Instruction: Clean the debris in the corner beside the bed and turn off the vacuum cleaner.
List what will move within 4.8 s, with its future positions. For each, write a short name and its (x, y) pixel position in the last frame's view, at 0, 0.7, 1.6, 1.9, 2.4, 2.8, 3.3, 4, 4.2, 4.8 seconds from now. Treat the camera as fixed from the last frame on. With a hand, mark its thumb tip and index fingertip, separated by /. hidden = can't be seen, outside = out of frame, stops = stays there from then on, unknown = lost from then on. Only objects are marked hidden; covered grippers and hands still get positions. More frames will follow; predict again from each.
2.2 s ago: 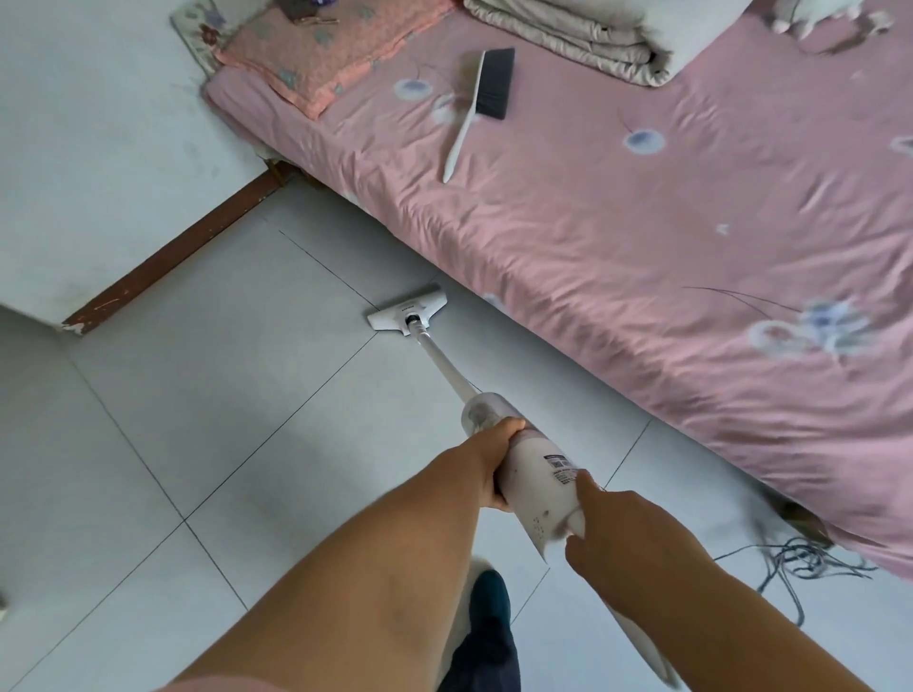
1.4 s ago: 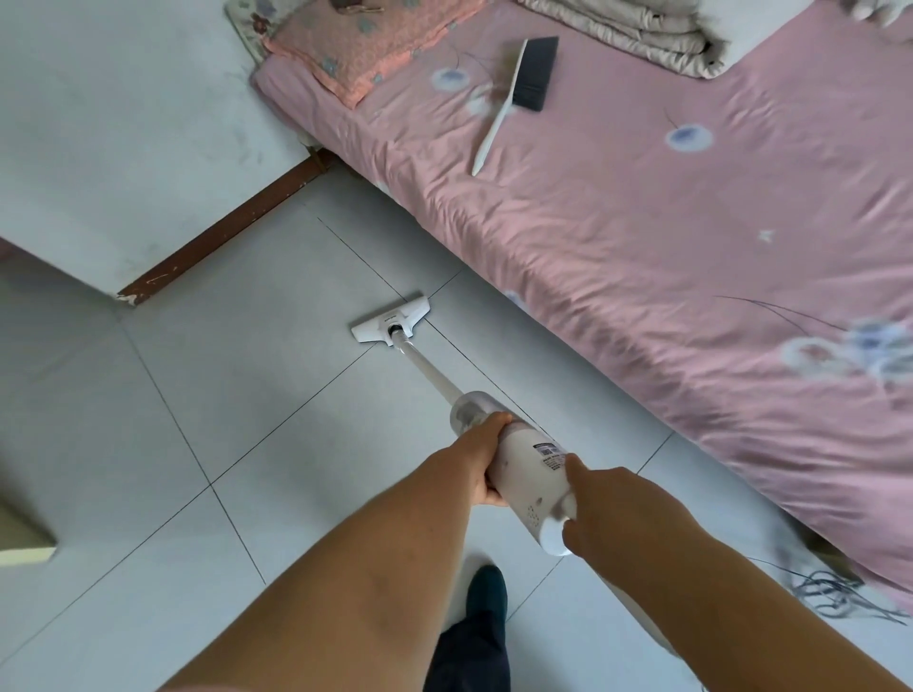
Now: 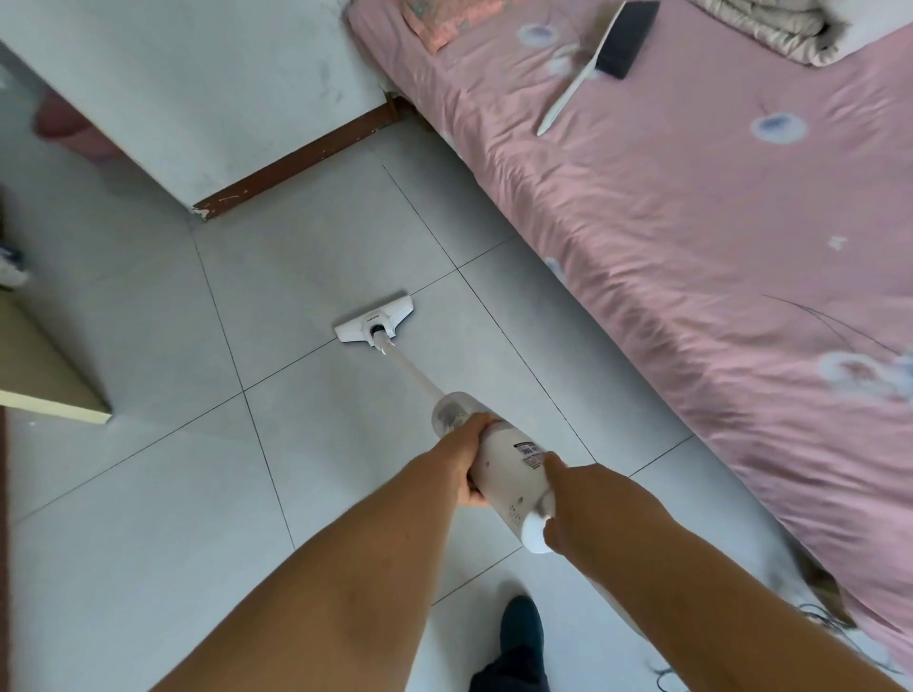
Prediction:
white corded stick vacuum cleaner: (494, 451) outside outside (771, 650) outside outside outside outside outside outside
left hand: (507, 419)/(496, 450) outside (864, 674)/outside (781, 592)/(736, 611) (808, 660)/(794, 671) outside outside outside outside outside
right hand: (556, 498)/(547, 437) outside outside outside outside outside outside outside outside outside

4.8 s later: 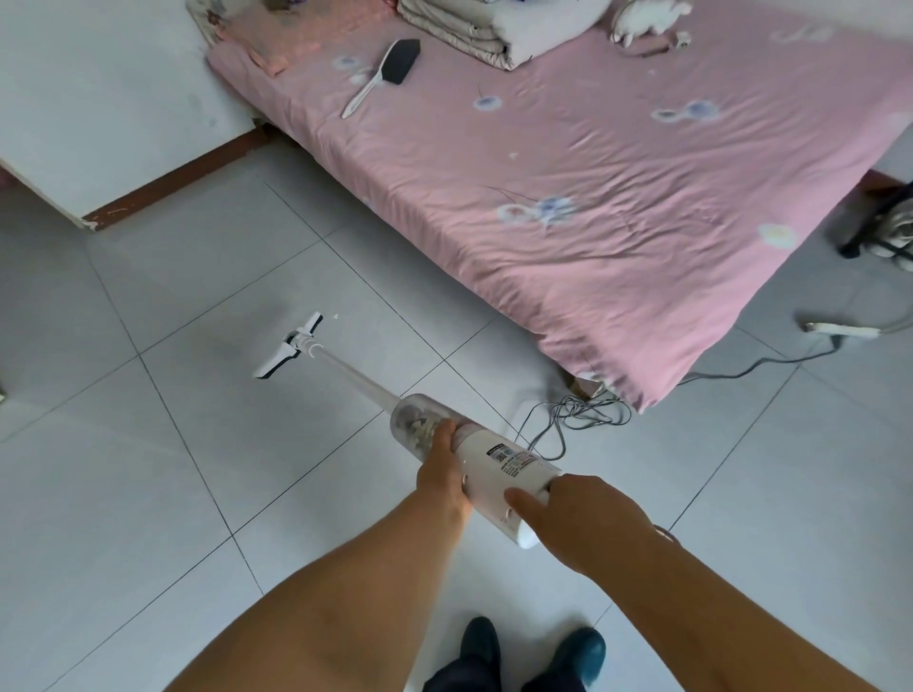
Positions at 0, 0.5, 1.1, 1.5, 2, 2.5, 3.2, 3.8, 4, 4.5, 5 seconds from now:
white corded stick vacuum cleaner: (468, 451) (549, 503) (849, 674) outside outside outside outside outside outside outside outside
left hand: (461, 416)/(473, 440) (533, 462)/(547, 485) (810, 609)/(817, 623) outside outside outside outside outside outside outside outside
right hand: (508, 482)/(538, 501) (620, 521)/(658, 573) outside outside outside outside outside outside outside outside outside

